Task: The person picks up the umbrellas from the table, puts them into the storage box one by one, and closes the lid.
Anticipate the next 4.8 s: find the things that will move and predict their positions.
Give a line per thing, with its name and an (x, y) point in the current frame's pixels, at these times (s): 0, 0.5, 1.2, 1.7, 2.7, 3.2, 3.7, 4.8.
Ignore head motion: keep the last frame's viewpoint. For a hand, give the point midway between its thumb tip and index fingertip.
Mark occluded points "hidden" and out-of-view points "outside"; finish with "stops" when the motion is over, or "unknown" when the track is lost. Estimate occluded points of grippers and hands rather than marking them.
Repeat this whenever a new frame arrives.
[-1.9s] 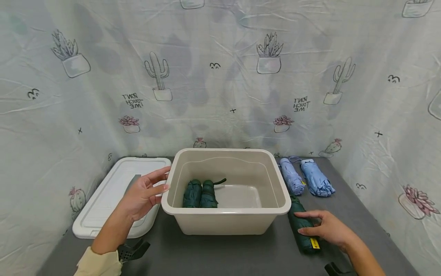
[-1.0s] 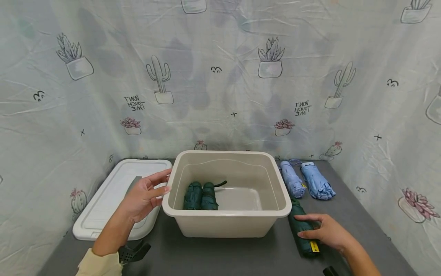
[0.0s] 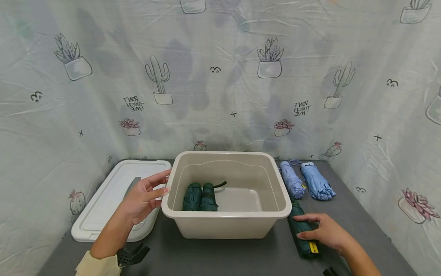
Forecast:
dark green folded umbrella with yellow tag: (302, 228) (302, 228) (303, 228) (306, 221) (311, 201) (307, 187) (289, 178) (245, 179)
right hand: (295, 229) (294, 229) (297, 228) (300, 222) (305, 199) (300, 182) (282, 172) (237, 172)

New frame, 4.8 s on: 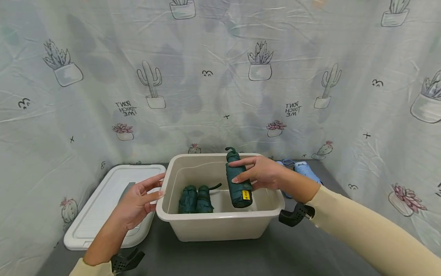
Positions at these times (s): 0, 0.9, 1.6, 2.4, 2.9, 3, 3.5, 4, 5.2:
dark green folded umbrella with yellow tag: (238, 180) (226, 186) (221, 194) (221, 199) stops
right hand: (230, 173) (214, 182) (211, 194) (214, 200) (214, 196) (214, 195) (219, 184) (223, 174) (288, 154)

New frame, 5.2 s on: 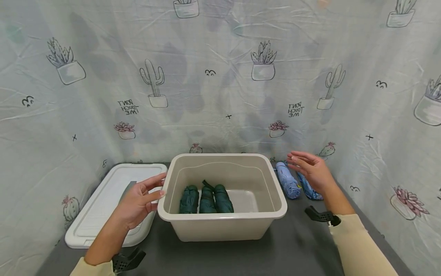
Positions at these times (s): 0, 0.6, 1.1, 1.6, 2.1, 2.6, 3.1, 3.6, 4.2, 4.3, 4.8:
right hand: (291, 156) (307, 165) (305, 173) (304, 175) (303, 178) (303, 180) stops

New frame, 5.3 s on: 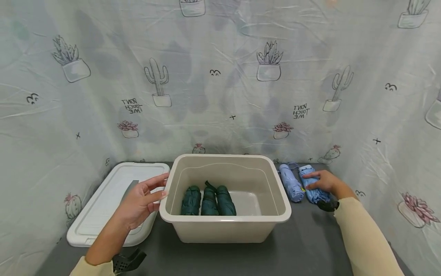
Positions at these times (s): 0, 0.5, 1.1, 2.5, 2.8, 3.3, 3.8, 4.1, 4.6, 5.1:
light blue loosely folded umbrella: (314, 185) (314, 186) (312, 183) (280, 174) (268, 174) (253, 183) (244, 192) (242, 195) (240, 198) (245, 201)
right hand: (304, 185) (306, 185) (303, 179) (270, 164) (259, 165) (242, 177) (232, 187) (229, 192) (228, 197) (235, 190)

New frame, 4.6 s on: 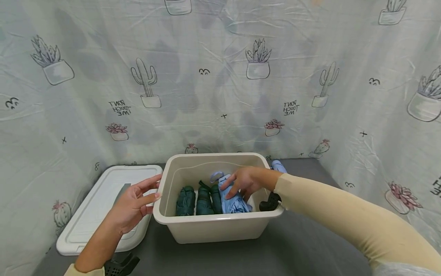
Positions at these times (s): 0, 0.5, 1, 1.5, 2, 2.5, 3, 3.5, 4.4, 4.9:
lavender-blue rolled umbrella: (279, 167) (279, 167) (279, 167) (279, 167) (279, 167) (279, 167) (279, 167) (279, 167) (283, 179) (283, 178)
right hand: (221, 196) (229, 188) (233, 175) (251, 159) (270, 152) (278, 157) (285, 159) (284, 165) (277, 171) (277, 173)

